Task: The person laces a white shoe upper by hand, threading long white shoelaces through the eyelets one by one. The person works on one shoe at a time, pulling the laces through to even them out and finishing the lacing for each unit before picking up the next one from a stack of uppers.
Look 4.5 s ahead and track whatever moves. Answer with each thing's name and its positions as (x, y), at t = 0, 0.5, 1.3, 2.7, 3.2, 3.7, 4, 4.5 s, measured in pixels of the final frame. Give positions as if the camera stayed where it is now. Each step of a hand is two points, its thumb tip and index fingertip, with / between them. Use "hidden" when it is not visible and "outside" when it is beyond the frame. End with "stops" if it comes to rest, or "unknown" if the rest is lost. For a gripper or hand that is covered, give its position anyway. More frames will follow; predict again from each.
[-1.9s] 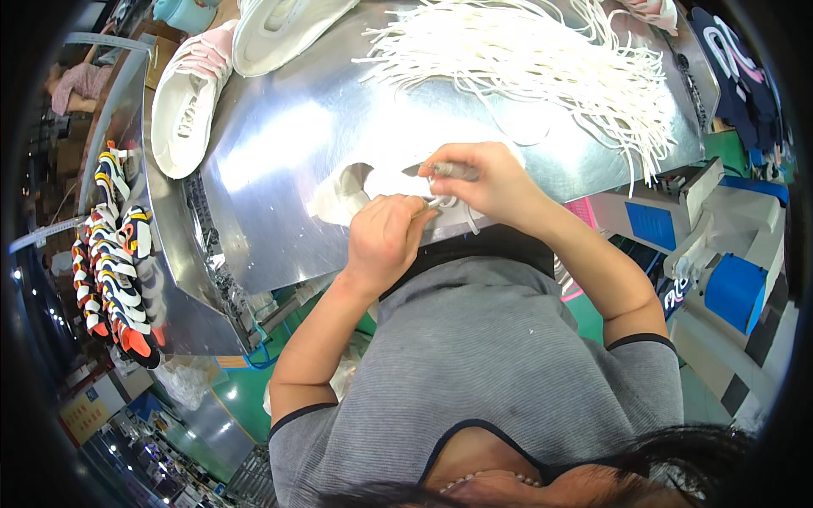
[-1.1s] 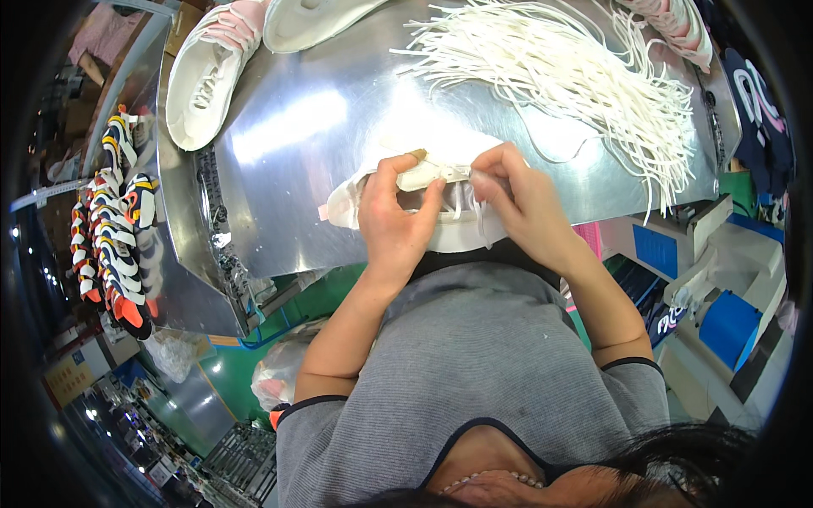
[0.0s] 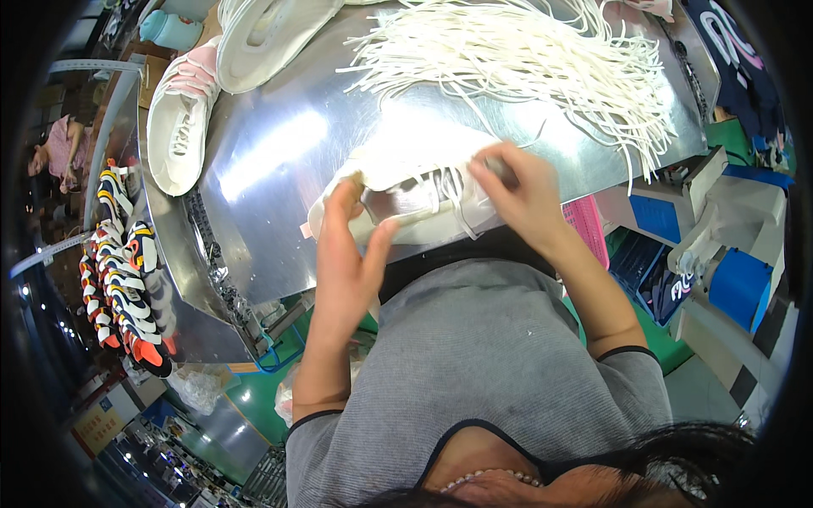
white shoe upper with pink heel: (413, 184) (408, 158) (416, 162) (391, 104) (368, 131) (404, 140) (413, 152) (409, 148)
white shoelace: (448, 190) (439, 161) (450, 187) (441, 127) (446, 194) (449, 159) (440, 185) (444, 152)
small lacing hook tool: (498, 166) (481, 190) (467, 178) (501, 158) (494, 210) (486, 255) (444, 264) (473, 158)
left hand: (393, 221)/(368, 184) (433, 200)/(422, 193) (444, 202)/(420, 180) (426, 173)/(423, 182) (398, 199)/(395, 208) (419, 170)/(415, 148) (424, 181)/(427, 160) (430, 181)/(424, 158)
right hand: (466, 176)/(476, 162) (471, 195)/(478, 185) (463, 186)/(452, 179) (464, 162)/(462, 153) (507, 224)/(430, 275) (469, 270)/(462, 260) (425, 287)/(415, 275) (450, 160)/(452, 150)

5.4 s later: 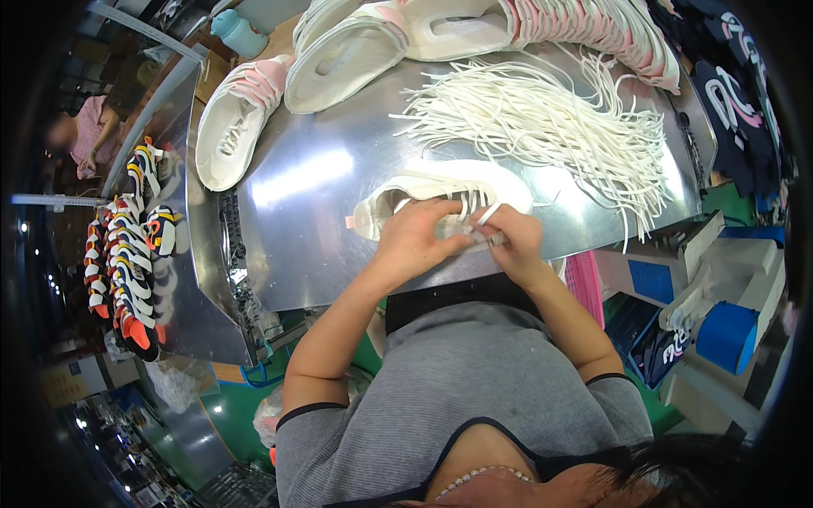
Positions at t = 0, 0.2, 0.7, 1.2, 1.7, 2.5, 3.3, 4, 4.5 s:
white shoe upper with pink heel: (438, 197) (438, 197) (440, 196) (442, 196) (444, 201) (436, 219) (449, 225) (439, 231) (441, 231)
white shoelace: (475, 207) (473, 208) (471, 204) (472, 204) (471, 213) (452, 236) (483, 238) (471, 241) (467, 244)
small lacing hook tool: (493, 237) (490, 232) (490, 220) (498, 234) (491, 240) (465, 230) (518, 193) (486, 206) (487, 230)
left hand: (463, 236)/(457, 209) (457, 229)/(455, 210) (470, 227)/(458, 213) (472, 230)/(456, 219) (469, 241)/(460, 230) (449, 262)/(453, 252) (464, 264)/(461, 230) (459, 231)/(441, 201) (457, 233)/(446, 202)
right hand: (485, 229)/(476, 217) (479, 236)/(472, 222) (482, 215)/(483, 203) (496, 239)/(497, 234) (488, 240)/(492, 236) (469, 245)/(464, 233) (489, 211)/(492, 200) (467, 215)/(469, 204) (481, 236)/(489, 231)

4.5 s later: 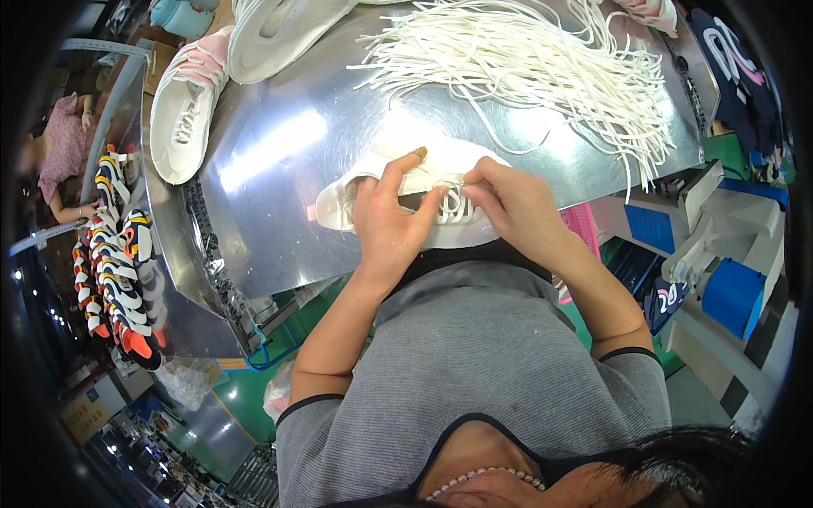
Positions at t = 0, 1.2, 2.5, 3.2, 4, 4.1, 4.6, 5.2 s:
white shoe upper with pink heel: (419, 190) (439, 190) (442, 175) (424, 180) (430, 176) (435, 181) (441, 182) (427, 195)
white shoelace: (451, 203) (455, 218) (439, 192) (449, 169) (446, 175) (458, 186) (445, 194) (440, 188)
small lacing hook tool: (473, 185) hidden (455, 249) (474, 194) (482, 213) (482, 215) (479, 154) (466, 212)
left hand: (438, 191)/(421, 157) (438, 200)/(442, 163) (432, 165)/(425, 140) (436, 215)/(425, 198) (444, 219)/(444, 202) (438, 223)/(436, 204) (422, 223)/(434, 223) (412, 194)/(399, 202)
right hand: (466, 193)/(475, 186) (463, 209)/(466, 192) (448, 247)/(438, 237) (444, 195)/(450, 190) (455, 209)/(465, 207) (478, 213)/(484, 206) (464, 159)/(467, 147) (463, 219)/(456, 209)

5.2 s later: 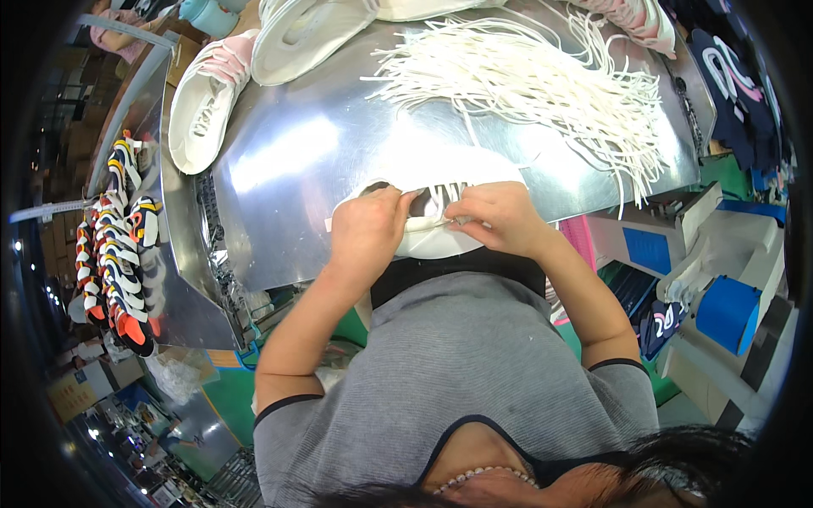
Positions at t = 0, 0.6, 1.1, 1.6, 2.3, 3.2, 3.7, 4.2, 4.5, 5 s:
white shoe upper with pink heel: (426, 201) (424, 205) (413, 207) (189, 191) (204, 103) stops
white shoelace: (441, 201) (436, 202) (456, 195) (343, 154) (197, 116) stops
small lacing hook tool: (462, 220) (458, 218) (495, 162) (477, 130) (415, 159) (525, 156) (406, 160) (427, 141) (427, 138) (457, 200)
white shoe upper with pink heel: (310, 36) (310, 36) (310, 36) (310, 36) (310, 24) (353, 165) (339, 187) (346, 181) (358, 185) (378, 163)
white shoelace: hidden hidden hidden (418, 234) (397, 200) (502, 176) (401, 202) (412, 186) (414, 187) (428, 183)
left hand: (413, 200)/(400, 207) (412, 219)/(409, 218) (382, 267)/(361, 241) (209, 201)/(199, 182) (291, 64)/(275, 57) (410, 196)/(400, 167) (344, 196)/(342, 199) (365, 199)/(363, 178) (383, 154)/(401, 169) (387, 153)/(414, 154)
right hand: (459, 227)/(453, 216) (459, 224)/(455, 213) (474, 168)/(471, 165) (453, 130)/(467, 125) (405, 180)/(399, 168) (503, 161)/(489, 161) (390, 170)/(386, 171) (405, 148)/(400, 150) (405, 142)/(406, 149) (430, 204)/(434, 212)

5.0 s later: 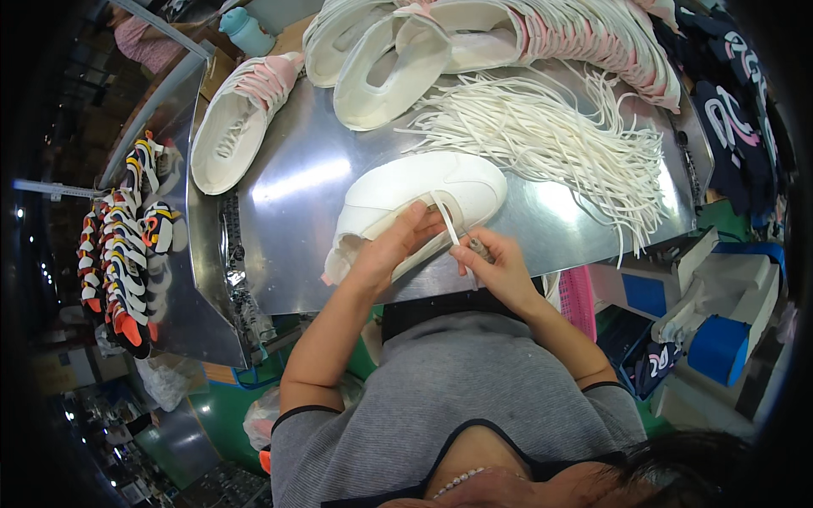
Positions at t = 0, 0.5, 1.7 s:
white shoe upper with pink heel: (413, 210) (420, 216) (417, 237)
left hand: (419, 200)/(440, 202) (424, 215)/(440, 209) (439, 242)/(443, 227)
right hand: (453, 250)/(456, 256) (449, 261)/(450, 261) (450, 246)/(450, 231)

